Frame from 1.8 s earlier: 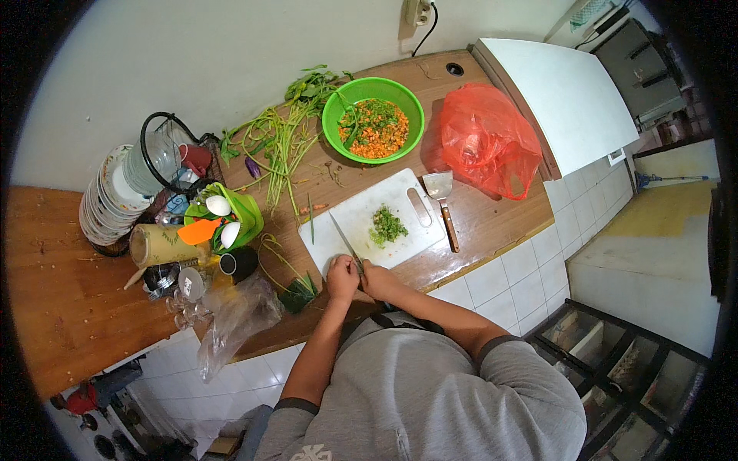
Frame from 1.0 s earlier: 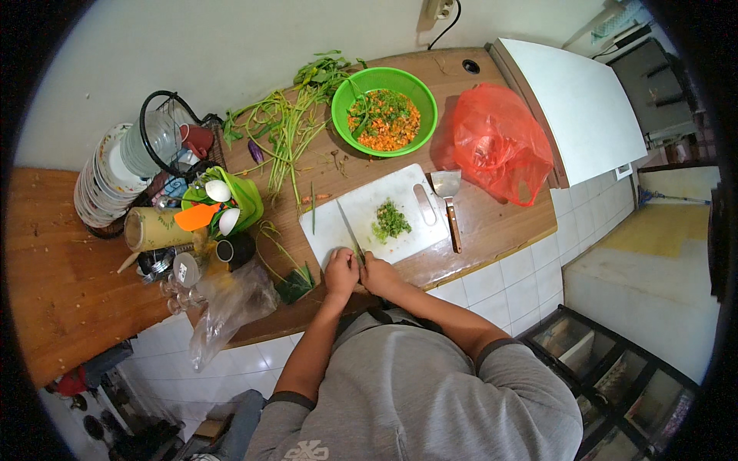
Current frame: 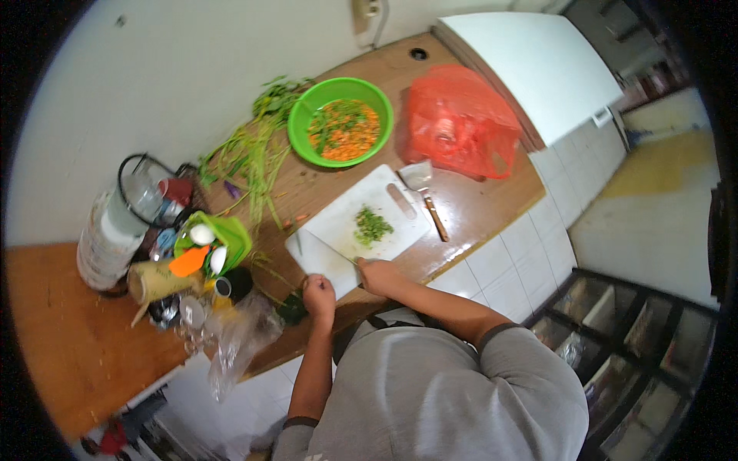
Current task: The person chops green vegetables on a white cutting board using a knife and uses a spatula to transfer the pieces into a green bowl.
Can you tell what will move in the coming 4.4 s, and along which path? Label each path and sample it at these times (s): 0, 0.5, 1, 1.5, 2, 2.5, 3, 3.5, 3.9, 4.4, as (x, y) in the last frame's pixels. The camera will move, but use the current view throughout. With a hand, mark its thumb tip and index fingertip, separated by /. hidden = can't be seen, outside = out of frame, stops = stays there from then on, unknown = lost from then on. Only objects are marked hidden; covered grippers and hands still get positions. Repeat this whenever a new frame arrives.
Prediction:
kitchen knife with black handle: (334, 251) (349, 240) (338, 252) (358, 230) (338, 253) (336, 253) stops
left hand: (324, 278)/(322, 277) (367, 248)/(362, 244) (377, 258)/(373, 254) (354, 261)/(350, 255) (345, 270)/(338, 266) stops
right hand: (364, 274)/(364, 265) (381, 264)/(388, 254) (382, 275)/(385, 262) (372, 259)/(377, 253) (366, 275)/(365, 266) (365, 277)/(366, 269) (365, 277)/(361, 266) (360, 276)/(356, 267) stops

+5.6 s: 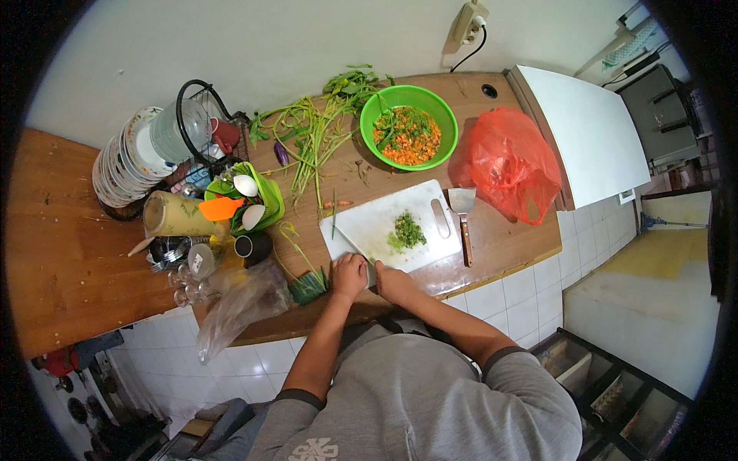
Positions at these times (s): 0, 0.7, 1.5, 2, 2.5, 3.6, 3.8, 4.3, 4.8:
kitchen knife with black handle: hidden (358, 252) (364, 251) (363, 256) (356, 257) (389, 248) (392, 233) (378, 243) (376, 241)
left hand: (364, 264)/(363, 263) (362, 267)/(361, 266) (364, 269)/(364, 265) (363, 268)/(361, 266) (357, 269)/(356, 266) (373, 258)/(372, 259) (376, 261)/(374, 260) stops

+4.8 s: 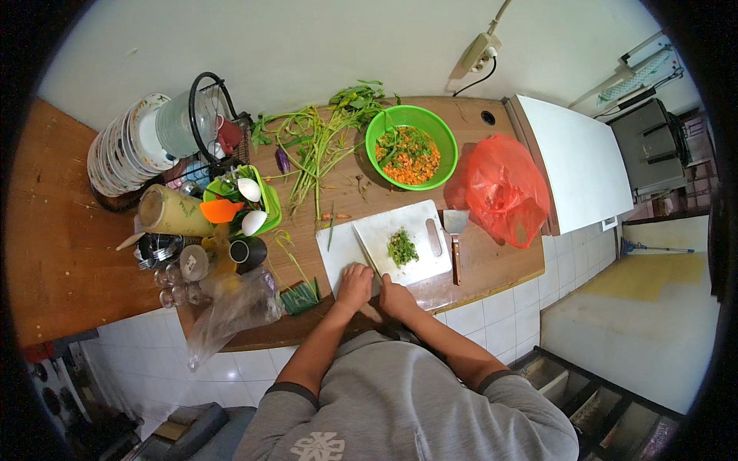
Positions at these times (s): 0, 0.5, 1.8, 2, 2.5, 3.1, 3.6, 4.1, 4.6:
kitchen knife with black handle: (369, 255) (369, 254) (367, 262) (368, 258) (365, 263) (393, 260) (446, 246) (478, 245) (479, 259)
left hand: (371, 277)/(371, 274) (370, 275)/(370, 273) (364, 274)/(363, 272) (366, 273)/(366, 272) (358, 272)/(357, 270) (381, 265)/(371, 261) (367, 263)/(362, 263) (373, 265)/(366, 258) (377, 285)/(360, 263)
right hand: (382, 288)/(387, 283) (381, 289)/(384, 281) (376, 288)/(380, 283) (373, 284)/(379, 278) (370, 295)/(377, 286) (394, 290)/(395, 281) (446, 272)/(446, 265) (480, 264)/(481, 257) (442, 258)/(445, 260)

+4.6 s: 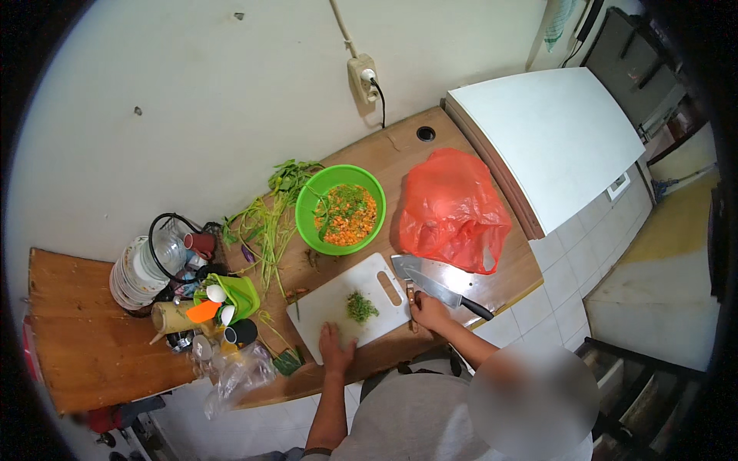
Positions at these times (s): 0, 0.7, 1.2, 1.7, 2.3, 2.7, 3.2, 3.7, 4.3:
metal spatula with wooden handle: (409, 285) (407, 284) (391, 297) (398, 361) (373, 328) (383, 326) (372, 242) (367, 233) (403, 359)
pile of chopped green vegetables: (361, 308) (361, 308) (361, 308) (361, 308) (364, 312) (366, 315) (349, 233) (350, 227) (360, 223)
left hand: (355, 340)/(334, 324) (359, 341)/(335, 321) (350, 347)/(329, 327) (363, 328)/(348, 307) (363, 323)/(356, 304) (342, 340)/(340, 335) (343, 348)/(342, 345) (347, 361)/(341, 355) (335, 323)/(331, 315)
right hand: (410, 303)/(418, 302) (388, 282)/(401, 290) (393, 308)/(398, 313) (404, 371)/(411, 368) (380, 334)/(386, 332) (393, 332)/(398, 328) (385, 257)/(384, 249) (387, 248)/(380, 233) (415, 362)/(416, 356)

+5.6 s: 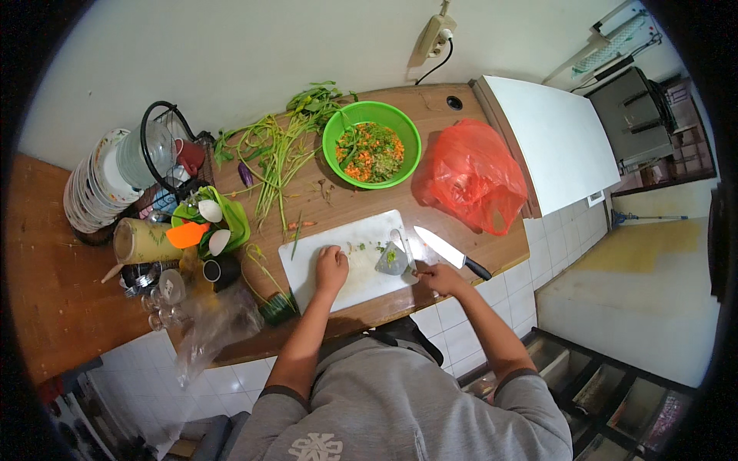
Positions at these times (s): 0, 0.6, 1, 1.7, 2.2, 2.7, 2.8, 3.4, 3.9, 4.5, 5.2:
metal spatula with wooden handle: (409, 269) (376, 239) (374, 258) (397, 159) (402, 213) (382, 317) (370, 309) (373, 269) (416, 214) (396, 252) (371, 294)
left hand: (342, 253)/(340, 250) (340, 250)/(339, 247) (344, 261)/(342, 256) (319, 289)/(318, 285) (321, 283)/(320, 277) (346, 249)/(345, 244) (347, 261)/(346, 257) (321, 292)/(323, 282) (345, 286)/(345, 275) (332, 283)/(325, 274) (331, 263)/(331, 257)
right hand: (418, 276)/(420, 275) (380, 241)/(394, 238) (386, 262)/(388, 264) (405, 175)/(406, 161) (412, 234)/(415, 226) (388, 324)/(389, 320) (379, 317)/(379, 315) (388, 278)/(387, 284) (425, 215)/(427, 208) (407, 252)/(408, 240) (378, 300)/(382, 309)

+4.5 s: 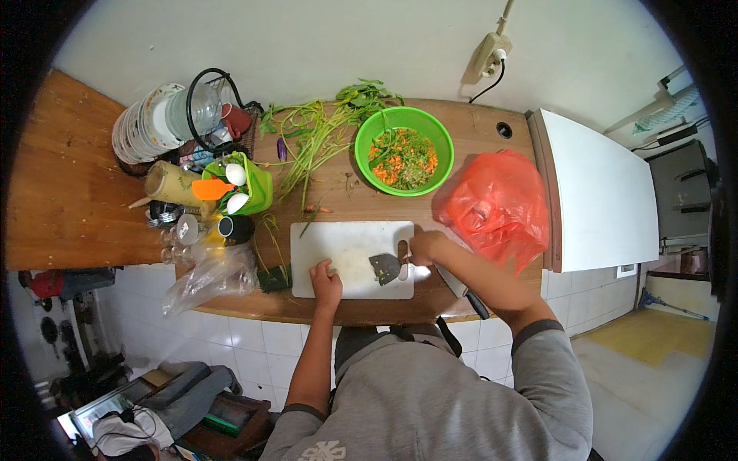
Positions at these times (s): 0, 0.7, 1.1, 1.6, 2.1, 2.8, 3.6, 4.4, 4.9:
kitchen knife with black handle: (458, 287) (458, 287) (458, 287) (458, 287) (458, 287) (450, 281) (442, 275) (408, 297) (367, 280)
metal spatula with wooden handle: (402, 262) (366, 294) (357, 279) (361, 276) (418, 195) (418, 226) (434, 228) stops
left hand: (333, 272)/(329, 261) (337, 253)/(340, 248) (345, 247)/(348, 243) (338, 251)/(341, 248) (333, 279)/(336, 276) (347, 284)/(349, 281) (353, 281)/(354, 275) (342, 288)/(347, 278) (313, 231)/(309, 227)
right hand: (411, 265)/(417, 253) (368, 302)/(371, 312) (359, 287)/(363, 298) (362, 284)/(367, 290) (417, 229)/(422, 220) (435, 246)/(438, 232) (455, 280)/(462, 272) (429, 318)/(437, 313) (377, 309)/(388, 304)

